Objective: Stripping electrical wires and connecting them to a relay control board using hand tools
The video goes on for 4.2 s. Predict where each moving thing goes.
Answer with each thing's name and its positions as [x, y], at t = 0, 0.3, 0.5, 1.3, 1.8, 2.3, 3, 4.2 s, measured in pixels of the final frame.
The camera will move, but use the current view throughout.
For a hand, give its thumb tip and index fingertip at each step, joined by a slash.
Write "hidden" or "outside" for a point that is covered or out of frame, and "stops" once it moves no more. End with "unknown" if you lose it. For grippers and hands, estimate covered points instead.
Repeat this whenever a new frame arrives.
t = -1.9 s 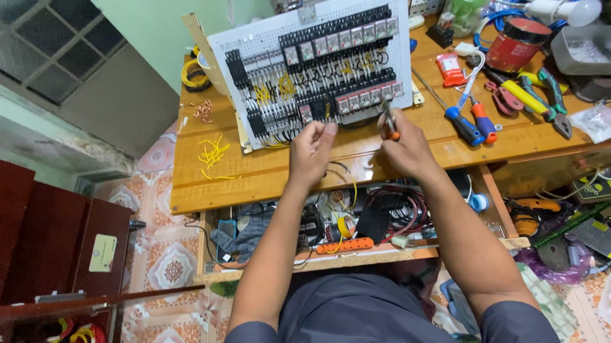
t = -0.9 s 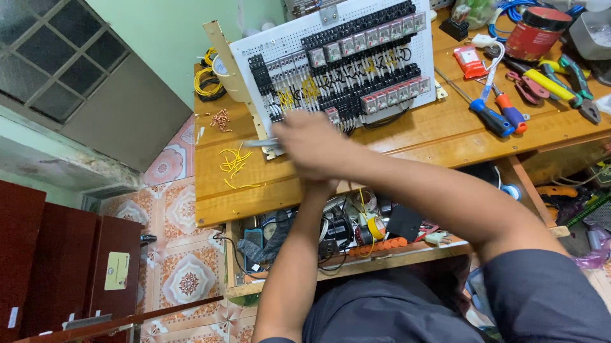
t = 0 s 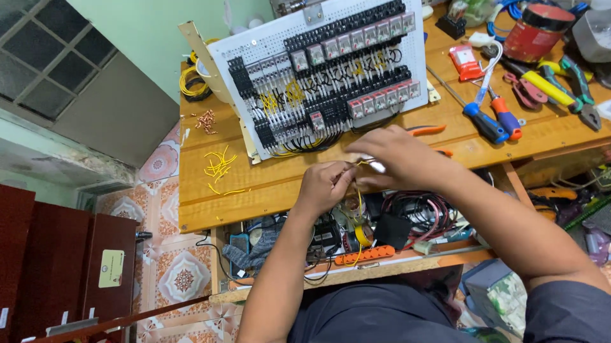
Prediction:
yellow and black wire pair: [358, 186] [356, 189] [351, 191] [347, 188] [349, 191] [346, 217] [342, 187] [337, 177]
left hand: [354, 170]/[354, 171] [341, 171]/[347, 172] [336, 161]/[335, 157] [334, 157]/[328, 155] [327, 150]/[320, 148] [324, 154]/[328, 147] [319, 158]/[328, 154] [316, 151]/[324, 147]
right hand: [362, 181]/[350, 151] [352, 171]/[361, 168] [345, 179]/[358, 179] [353, 187]/[364, 190] [385, 197]/[399, 205] [320, 198]/[299, 196] [432, 323]/[430, 317] [421, 294]/[419, 297]

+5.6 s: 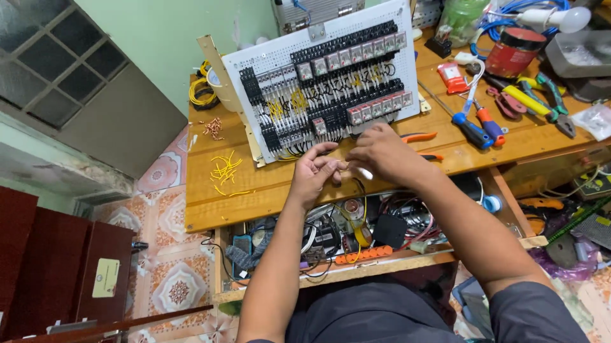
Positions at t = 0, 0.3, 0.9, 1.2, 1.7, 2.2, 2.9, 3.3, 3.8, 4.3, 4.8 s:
yellow and black wire pair: [363, 188] [373, 191] [372, 190] [370, 183] [374, 195] [373, 195] [373, 199] [372, 198] [372, 200] [373, 198] [369, 196]
left hand: [337, 161]/[336, 145] [346, 170]/[349, 164] [337, 157]/[339, 144] [345, 164]/[345, 154] [342, 166]/[341, 159] [341, 160]/[338, 154] [342, 166]/[338, 159] [338, 156]/[341, 151] [336, 156]/[328, 141] [338, 163]/[339, 155] [349, 181]/[349, 173]
right hand: [348, 167]/[349, 159] [358, 147]/[358, 145] [345, 160]/[345, 158] [351, 155]/[351, 154] [347, 153]/[344, 154] [345, 159]/[345, 157] [344, 167]/[348, 165] [345, 159]/[348, 160] [344, 161]/[347, 161] [343, 157]/[341, 153] [347, 173]/[344, 172]

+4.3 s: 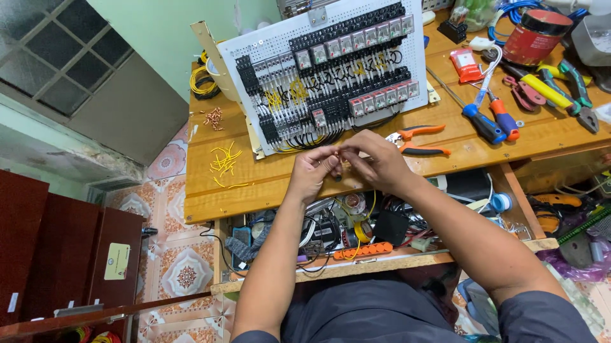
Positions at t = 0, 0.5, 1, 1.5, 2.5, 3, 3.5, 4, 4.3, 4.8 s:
yellow and black wire pair: [373, 194] [369, 192] [367, 190] [367, 194] [366, 188] [367, 194] [364, 185] [363, 184] [359, 182] [356, 183]
left hand: [338, 157]/[341, 148] [349, 176]/[350, 168] [350, 167]/[350, 163] [337, 153]/[338, 152] [343, 167]/[343, 162] [345, 174]/[346, 169] [344, 161]/[345, 159] [343, 155]/[343, 152] [343, 158]/[344, 159] [335, 153]/[335, 154]
right hand: [343, 152]/[341, 148] [346, 169]/[343, 168] [348, 164]/[353, 163] [337, 167]/[339, 143] [348, 159]/[345, 161] [345, 168]/[345, 167] [350, 158]/[348, 161] [348, 151]/[348, 151] [347, 157]/[347, 157] [341, 153]/[339, 158]

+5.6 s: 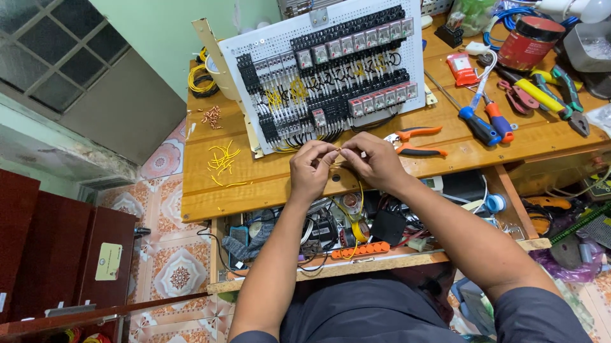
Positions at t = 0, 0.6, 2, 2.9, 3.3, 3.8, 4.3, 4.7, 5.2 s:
left hand: [336, 150]/[336, 149] [337, 152]/[338, 152] [337, 162]/[337, 156] [335, 155]/[335, 151] [339, 155]/[340, 151] [345, 160]/[344, 160] [349, 166]/[349, 166] [346, 163]/[348, 163] [341, 158]/[341, 155]
right hand: [344, 150]/[342, 149] [341, 153]/[341, 159] [344, 159]/[346, 158] [342, 155]/[340, 142] [343, 150]/[340, 149] [348, 159]/[349, 165] [350, 166]/[358, 173] [350, 163]/[359, 171] [345, 164]/[344, 150]

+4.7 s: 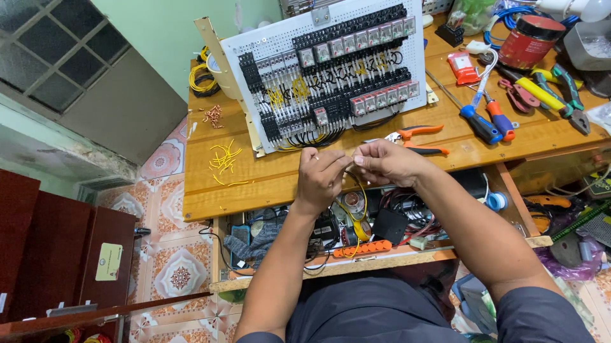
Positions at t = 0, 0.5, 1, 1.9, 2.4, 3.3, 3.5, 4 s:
orange-handled snips: [405, 139] [405, 139] [405, 139] [405, 139] [405, 139] [398, 145] [397, 141] [379, 130]
left hand: [350, 161]/[351, 162] [343, 156]/[343, 153] [342, 155]/[342, 153] [342, 155]/[342, 154] [344, 157]/[344, 150] [333, 148]/[333, 144] [329, 149]/[329, 143] [326, 148]/[325, 144]
right hand: [353, 161]/[362, 169] [348, 162]/[347, 148] [348, 153]/[345, 152] [351, 147]/[352, 146] [349, 143]/[351, 135] [401, 154]/[398, 139] [387, 155]/[391, 146] [372, 150]/[368, 137]

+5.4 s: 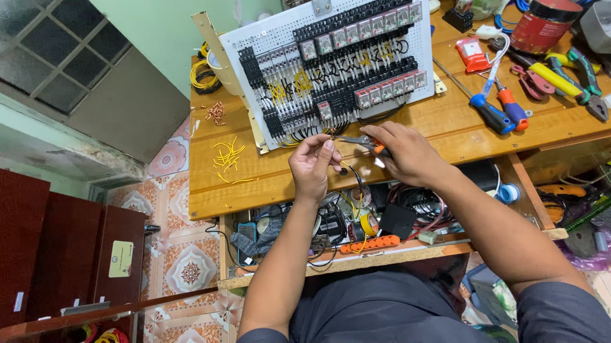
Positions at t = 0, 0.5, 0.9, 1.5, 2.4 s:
orange-handled snips: [371, 144] [370, 146] [370, 148] [367, 151] [362, 182]
yellow and black wire pair: [357, 176] [359, 176] [361, 179] [361, 180] [349, 196]
left hand: [330, 142]/[329, 138] [335, 142]/[333, 139] [340, 145]/[337, 142] [341, 145]/[337, 143] [331, 159]/[337, 156]
right hand: [375, 154]/[366, 130] [372, 157]/[363, 135] [370, 159]/[363, 137] [372, 163]/[361, 140] [364, 194]/[348, 188]

